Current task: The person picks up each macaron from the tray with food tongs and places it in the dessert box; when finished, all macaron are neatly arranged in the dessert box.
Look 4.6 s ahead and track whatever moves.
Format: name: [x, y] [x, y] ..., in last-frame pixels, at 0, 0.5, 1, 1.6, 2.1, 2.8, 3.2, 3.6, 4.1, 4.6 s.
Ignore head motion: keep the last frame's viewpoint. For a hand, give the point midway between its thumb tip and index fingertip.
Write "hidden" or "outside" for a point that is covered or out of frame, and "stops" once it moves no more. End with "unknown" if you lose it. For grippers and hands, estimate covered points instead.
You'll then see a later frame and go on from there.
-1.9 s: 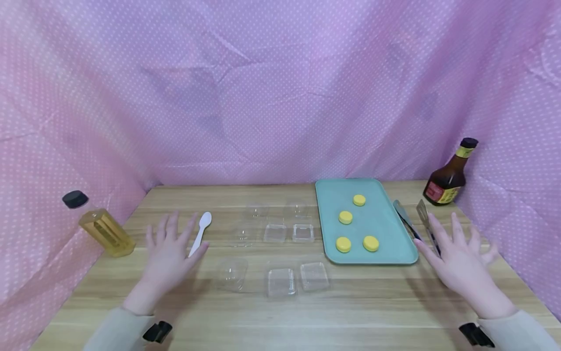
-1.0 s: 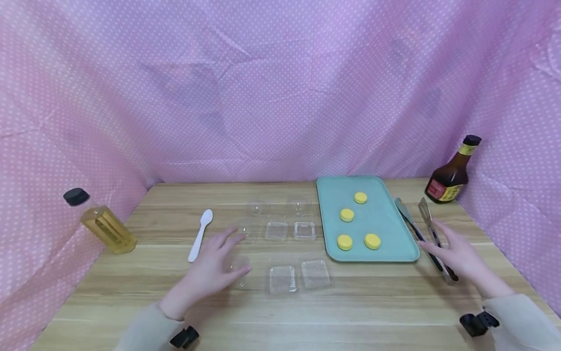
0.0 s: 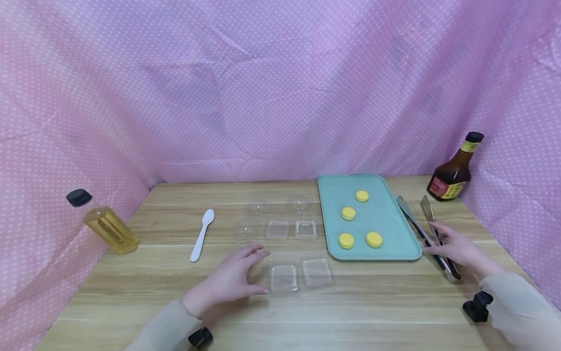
metal food tongs: [431, 239] [431, 239] [432, 240] [435, 238] [435, 236] [433, 226] [431, 222] [429, 221] [426, 230] [416, 238]
left hand: [266, 274] [268, 278] [271, 281] [275, 277] stops
right hand: [429, 237] [431, 237] [433, 237] [440, 235] [439, 234] [445, 232] [442, 228] [440, 231] [432, 237] [422, 244]

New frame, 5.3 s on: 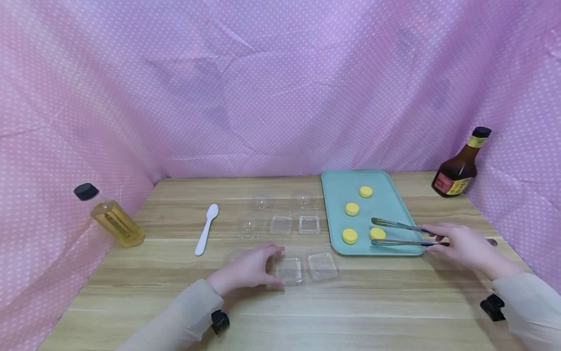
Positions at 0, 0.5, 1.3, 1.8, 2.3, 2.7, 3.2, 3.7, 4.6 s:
metal food tongs: [425, 237] [424, 236] [420, 234] [397, 237] [364, 248] [343, 252] [337, 253] [339, 252] [348, 248]
yellow macaron: [377, 235] [377, 234] [369, 230] [344, 237] [313, 253] [297, 259] [290, 263] stops
right hand: [424, 240] [425, 239] [422, 238] [394, 241] [361, 251] [342, 255] [335, 256] [335, 254] [346, 251]

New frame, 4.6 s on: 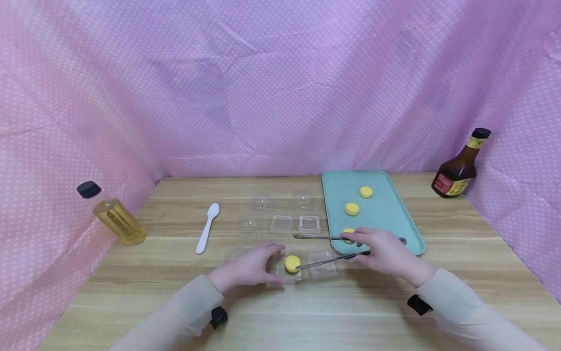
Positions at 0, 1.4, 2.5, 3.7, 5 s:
metal food tongs: [348, 248] [379, 239] [395, 232] [402, 237] [400, 235]
left hand: [283, 268] [296, 256] [317, 261] stops
right hand: [346, 250] [374, 243] [396, 234] stops

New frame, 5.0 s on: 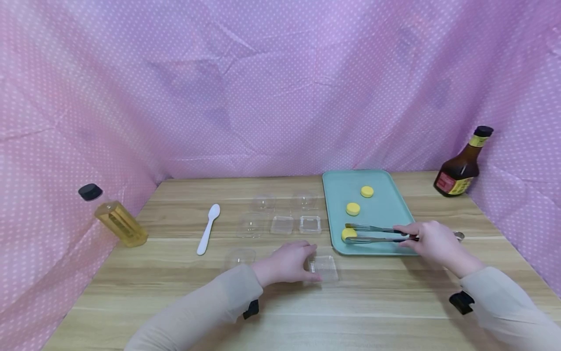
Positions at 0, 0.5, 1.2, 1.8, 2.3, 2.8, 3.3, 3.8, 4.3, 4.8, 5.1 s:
metal food tongs: [401, 235] [397, 236] [388, 246] [382, 251] [381, 252] [385, 250] [386, 242] [387, 237] [389, 237] [393, 234] [397, 229]
yellow macaron: [349, 234] [343, 235] [332, 249] [329, 259] [325, 260] [327, 264] stops
left hand: [318, 266] [318, 266] [318, 266] [318, 266] [318, 266] [318, 266] [317, 257] [281, 224] stops
right hand: [397, 238] [393, 239] [385, 249] [381, 255] [378, 255] [380, 253] [382, 246] [387, 240] [390, 241] [394, 237] [398, 232]

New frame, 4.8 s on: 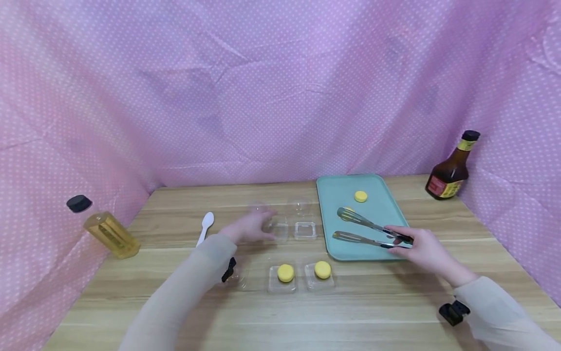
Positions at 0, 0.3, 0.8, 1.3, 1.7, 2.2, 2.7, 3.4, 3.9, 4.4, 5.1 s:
metal food tongs: [387, 238] [391, 232] [394, 222] [397, 220] [394, 219] [392, 220] [392, 219] [386, 216] [374, 214] [355, 213] [326, 217]
yellow macaron: [347, 214] [347, 214] [347, 214] [347, 214] [347, 214] [347, 214] [347, 214] [341, 214] [327, 211] [307, 210] [282, 218]
right hand: [387, 241] [392, 235] [395, 224] [394, 223] [391, 222] [390, 223] [390, 221] [385, 219] [372, 216] [351, 215] [322, 218]

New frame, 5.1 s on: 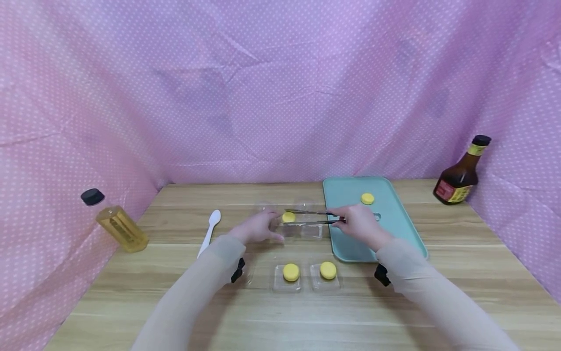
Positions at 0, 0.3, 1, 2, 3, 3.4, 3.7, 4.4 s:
metal food tongs: [332, 217] [330, 220] [331, 220] [350, 215] [383, 213] [388, 211] [392, 211] [400, 206]
yellow macaron: [288, 217] [287, 221] [285, 228] [285, 228] hidden hidden hidden hidden
left hand: [280, 227] [281, 228] [281, 228] [285, 223] [306, 226] stops
right hand: [329, 219] [326, 221] [326, 222] [348, 218] [382, 214] [388, 212] [391, 212] [399, 207]

